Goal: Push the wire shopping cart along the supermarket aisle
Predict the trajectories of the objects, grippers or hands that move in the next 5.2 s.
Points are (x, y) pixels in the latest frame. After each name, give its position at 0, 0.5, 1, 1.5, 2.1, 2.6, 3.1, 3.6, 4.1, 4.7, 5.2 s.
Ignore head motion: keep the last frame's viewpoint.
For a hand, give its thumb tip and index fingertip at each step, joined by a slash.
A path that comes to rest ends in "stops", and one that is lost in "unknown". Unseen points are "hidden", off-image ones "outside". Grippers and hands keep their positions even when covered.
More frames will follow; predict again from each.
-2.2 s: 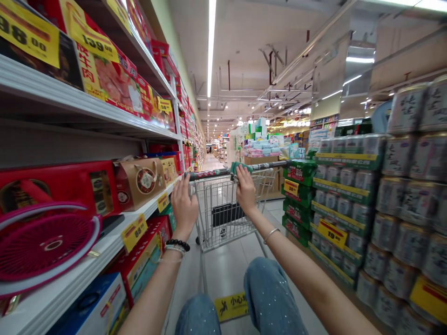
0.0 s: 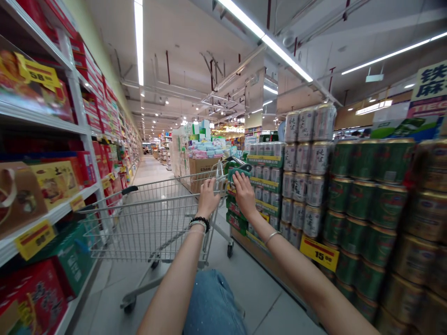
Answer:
wire shopping cart: (161, 223) (152, 230) (151, 237) (144, 243) (132, 249) (132, 248) (132, 251) (138, 248) (138, 247) (135, 251) (136, 251)
green cleaning cloth: (237, 174) (230, 174) (224, 178) (217, 184) (232, 181) (236, 180) (233, 182) (221, 190) (223, 181) (216, 189) (227, 186)
left hand: (214, 194)/(216, 179) (208, 209)/(209, 195) (189, 213)/(192, 199) (190, 217)/(190, 201) (186, 219)/(186, 203) (187, 216)/(186, 203) (187, 218)/(186, 204) (186, 221)/(186, 204) stops
right hand: (241, 188)/(231, 174) (232, 187)/(222, 174) (226, 188)/(215, 178) (218, 193)/(207, 184) (240, 194)/(231, 179) (243, 191)/(237, 176) (237, 197)/(231, 181) (229, 204)/(217, 192) (227, 195)/(217, 181) (219, 203)/(206, 191) (230, 203)/(219, 190)

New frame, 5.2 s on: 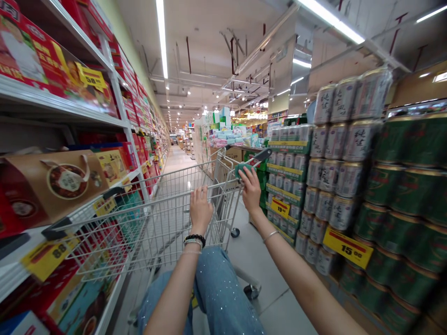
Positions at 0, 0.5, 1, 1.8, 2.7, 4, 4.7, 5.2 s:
wire shopping cart: (168, 219) (169, 220) (167, 218) (167, 220) (173, 217) (177, 212) stops
green cleaning cloth: (244, 170) (239, 189) (252, 168) (245, 172) (236, 183) (228, 203) (226, 211) (234, 186)
left hand: (206, 203)/(207, 187) (207, 202)/(207, 187) (206, 203)/(207, 187) (207, 202)/(207, 187) (209, 203)/(208, 187) (204, 240)/(206, 222) (206, 232)/(207, 223) (204, 233)/(207, 224)
right hand: (247, 186)/(236, 174) (248, 199)/(234, 191) (256, 179)/(244, 172) (252, 182)/(241, 177) (239, 189)/(230, 180) (232, 217)/(223, 206) (233, 221)/(221, 213) (239, 198)/(228, 188)

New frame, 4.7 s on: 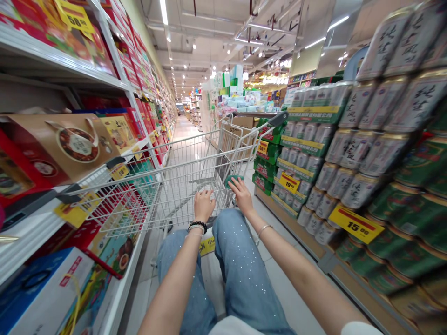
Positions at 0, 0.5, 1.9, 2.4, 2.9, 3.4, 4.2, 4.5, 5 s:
green cleaning cloth: (232, 181) (243, 157) (242, 166) (236, 182) (233, 191) (233, 179) (224, 206) (221, 214) (222, 212)
left hand: (212, 199)/(214, 192) (210, 201)/(213, 193) (212, 205)/(215, 194) (213, 206)/(216, 194) (213, 207)/(216, 195) (213, 209)/(216, 196) (217, 216)/(218, 207) (219, 231)/(225, 221) (222, 229)/(228, 218)
right hand: (239, 192)/(228, 183) (247, 169)/(236, 158) (245, 179)/(235, 166) (245, 193)/(233, 181) (239, 203)/(227, 192) (238, 192)/(232, 176) (225, 209)/(226, 205) (224, 209)/(224, 209) (229, 208)/(223, 211)

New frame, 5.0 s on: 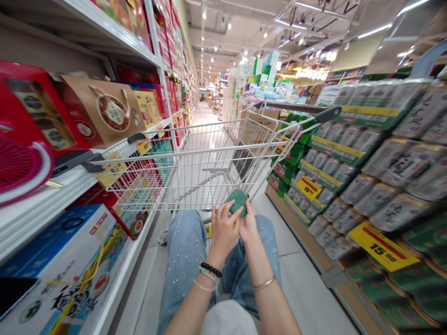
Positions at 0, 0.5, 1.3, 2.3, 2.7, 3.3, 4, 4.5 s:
wire shopping cart: (203, 166) (193, 167) (199, 167) (198, 168) (199, 170) (199, 170) (205, 170) (205, 169)
green cleaning cloth: (237, 201) (253, 171) (245, 161) (241, 164) (228, 183) (230, 186) (224, 185) (223, 182)
left hand: (235, 218)/(243, 209) (204, 194)/(209, 184) (203, 196)/(208, 185) (203, 198)/(208, 186) (203, 199)/(209, 187) stops
right hand: (245, 199)/(238, 200) (250, 179)/(253, 168) (245, 175)/(234, 166) (243, 178)/(233, 167) (237, 193)/(226, 181) (234, 197)/(223, 184) (233, 196)/(221, 182) (225, 195)/(213, 184)

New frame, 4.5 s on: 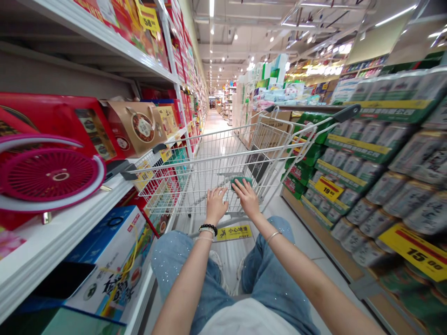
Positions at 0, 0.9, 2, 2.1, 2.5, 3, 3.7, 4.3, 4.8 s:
green cleaning cloth: (240, 182) (234, 182) (232, 190) (229, 186) (230, 182) (227, 174) (231, 175) (237, 170) (239, 179)
left hand: (224, 202)/(227, 188) (209, 203)/(212, 189) (213, 204)/(214, 191) (213, 204)/(215, 192) (214, 206)/(216, 193) (215, 207)/(216, 193) (218, 206)/(220, 193) (222, 205)/(223, 191) (224, 205)/(225, 191)
right hand: (243, 195)/(231, 185) (241, 193)/(227, 185) (237, 200)/(223, 193) (237, 197)/(223, 189) (231, 194)/(219, 189) (233, 186)/(220, 180) (235, 188)/(222, 181) (242, 184)/(231, 176) (246, 191)/(233, 184)

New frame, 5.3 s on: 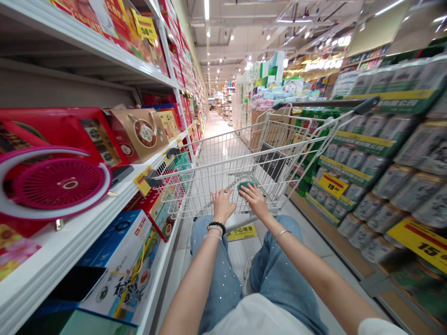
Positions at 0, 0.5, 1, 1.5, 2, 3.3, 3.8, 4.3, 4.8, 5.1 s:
green cleaning cloth: (246, 186) (246, 175) (243, 173) (242, 187) (235, 189) (230, 184) (226, 189) (225, 191) (221, 186) (220, 188)
left hand: (231, 204)/(232, 190) (236, 203)/(236, 189) (237, 205)/(237, 189) (213, 203)/(214, 190) (212, 205)/(213, 194) stops
right hand: (250, 196)/(238, 191) (249, 185)/(237, 180) (248, 185)/(237, 178) (248, 196)/(235, 189) (241, 196)/(229, 192) (237, 195)/(224, 189) (231, 197)/(220, 193) (228, 199)/(218, 196) (226, 194)/(214, 191) (227, 196)/(214, 193)

